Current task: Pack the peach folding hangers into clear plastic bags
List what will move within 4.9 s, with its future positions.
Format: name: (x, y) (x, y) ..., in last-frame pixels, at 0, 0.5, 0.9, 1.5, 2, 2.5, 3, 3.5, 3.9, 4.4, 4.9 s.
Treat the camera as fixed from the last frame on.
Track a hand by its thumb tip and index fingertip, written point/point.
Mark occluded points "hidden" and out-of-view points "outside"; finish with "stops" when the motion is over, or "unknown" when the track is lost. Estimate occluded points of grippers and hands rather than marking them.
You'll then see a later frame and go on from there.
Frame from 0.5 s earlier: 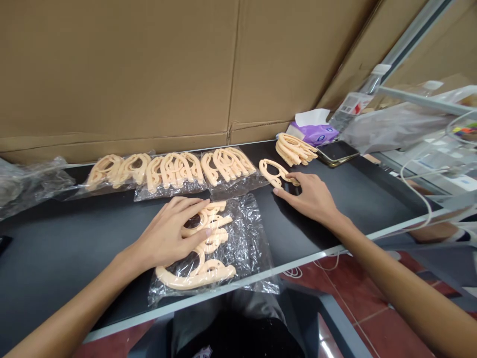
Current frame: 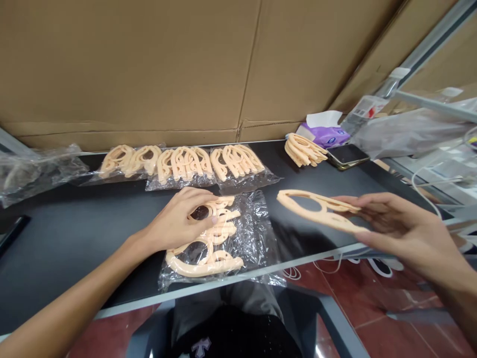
clear plastic bag with peach hangers: (220, 242) (215, 245) (215, 248) (217, 242) (219, 243) (213, 246) (206, 251) (205, 248) (205, 245) (189, 238) (192, 242)
peach folding hanger: (319, 210) (264, 219) (244, 218) (219, 213) (228, 217) (206, 242) (193, 255) (187, 250) (180, 251) (171, 251) (171, 247)
left hand: (219, 218)/(219, 202) (204, 197)/(213, 197) (202, 195)/(212, 197) (210, 207)/(213, 198) (211, 206)/(215, 200) (211, 209)/(215, 201) (211, 212)/(214, 203) (205, 208)/(205, 201) (231, 256)/(237, 226) (258, 347)/(256, 284) (171, 321)/(203, 300)
right hand: (345, 229)/(351, 209) (288, 236)/(297, 216) (271, 231)/(280, 209) (246, 229)/(246, 205) (256, 231)/(255, 204) (243, 250)/(242, 228) (243, 254)/(241, 242) (255, 222)/(253, 223) (260, 241)/(244, 236) (238, 242)/(226, 235) (243, 252)/(231, 243)

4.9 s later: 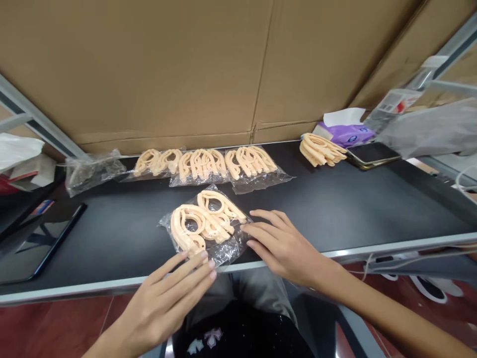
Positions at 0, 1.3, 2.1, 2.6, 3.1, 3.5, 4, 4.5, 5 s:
clear plastic bag with peach hangers: (206, 226) (138, 209) stops
peach folding hanger: (190, 228) (124, 206) (130, 203) stops
clear plastic bag: (94, 170) (94, 170) (176, 202) (246, 230) (240, 239) (253, 240) (238, 221) (225, 220) (220, 220)
peach folding hanger: hidden hidden hidden (321, 144) (319, 143) (322, 143) (322, 187) (271, 225) (233, 212)
left hand: (188, 289)/(215, 277) (117, 208)/(125, 200) unknown
right hand: (251, 241)/(241, 233) (163, 232)/(165, 231) (205, 211)/(199, 205) (318, 152)/(337, 140) (318, 152)/(331, 143) (320, 146)/(336, 141) (343, 200)/(339, 182) (292, 241)/(285, 220) (252, 225)/(248, 205)

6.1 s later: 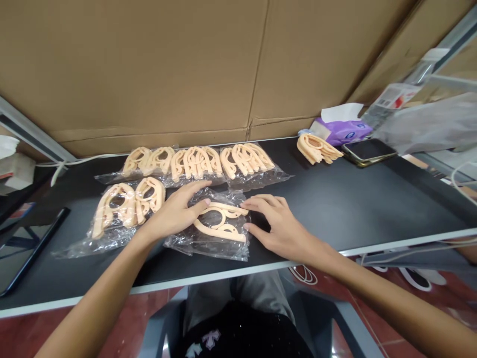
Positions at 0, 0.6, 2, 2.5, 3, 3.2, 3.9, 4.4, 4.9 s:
clear plastic bag: (210, 225) (215, 226) (223, 225) (223, 227) (219, 225) stops
peach folding hanger: hidden hidden (318, 144) (299, 214) (277, 224) (237, 225) (215, 224) stops
peach folding hanger: hidden hidden hidden hidden hidden hidden hidden (317, 145) (323, 154)
left hand: (209, 199)/(211, 183) (217, 206)/(214, 192) (219, 211)/(215, 192) (218, 209)/(221, 205) (217, 194)/(219, 195) stops
right hand: (249, 221)/(241, 208) (240, 207)/(242, 202) (317, 155)/(332, 140) (320, 231)/(316, 201) (298, 240)/(293, 212) (263, 241)/(256, 209) (244, 236)/(242, 215) (312, 158)/(334, 145) (329, 168)/(344, 148)

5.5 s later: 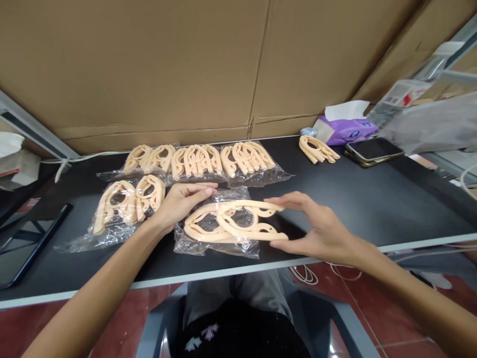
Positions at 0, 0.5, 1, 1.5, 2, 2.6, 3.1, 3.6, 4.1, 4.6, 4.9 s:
peach folding hanger: (116, 205) (116, 205) (116, 205) (116, 205) (116, 205) (116, 205) (116, 205) (116, 205) (116, 205) (107, 210) (107, 211)
clear plastic bag: (217, 224) (214, 223) (214, 224) (216, 224) (216, 224) (217, 225) (216, 225) (216, 224) (220, 228) (206, 223) (203, 223)
peach folding hanger: (250, 220) (215, 217) (216, 219) (216, 219) hidden hidden hidden hidden hidden hidden hidden
peach folding hanger: (317, 147) (317, 147) (319, 147) (296, 216) (216, 217) (214, 218) (214, 218) hidden hidden hidden hidden
peach folding hanger: hidden hidden hidden (318, 149) (318, 149) (312, 152) (290, 224) (224, 213) (219, 215) (206, 214) (203, 214)
left hand: (218, 190)/(218, 191) (218, 190)/(217, 191) (217, 191)/(217, 191) (217, 191)/(217, 190) (219, 192)/(218, 191) (218, 192)/(218, 192) (217, 190)/(216, 189) (217, 194)/(219, 192) (215, 257)/(211, 218) (163, 219)/(164, 194) (109, 255)/(105, 229)
right hand: (270, 238)/(272, 202) (300, 172)/(308, 157) (313, 155)/(332, 146) (316, 232)/(322, 209) (256, 195)/(254, 193) (306, 159)/(319, 153) (310, 242)/(322, 219) (240, 240)/(240, 202) (243, 202)/(235, 195) (230, 236)/(224, 222) (259, 232)/(253, 220)

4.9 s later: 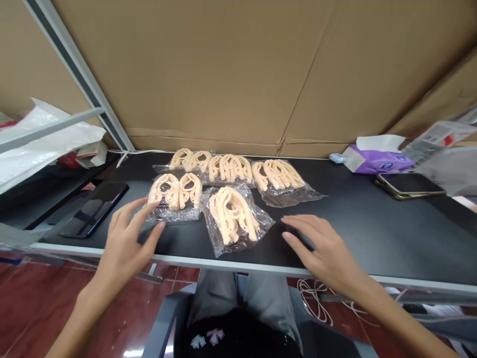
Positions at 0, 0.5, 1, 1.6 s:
left hand: (162, 226)/(163, 204) (191, 263)/(196, 233) (186, 264)/(193, 236) (115, 207)/(99, 185)
right hand: (286, 234)/(280, 224) (296, 248)/(297, 221) (297, 248)/(298, 222) (299, 251)/(299, 224)

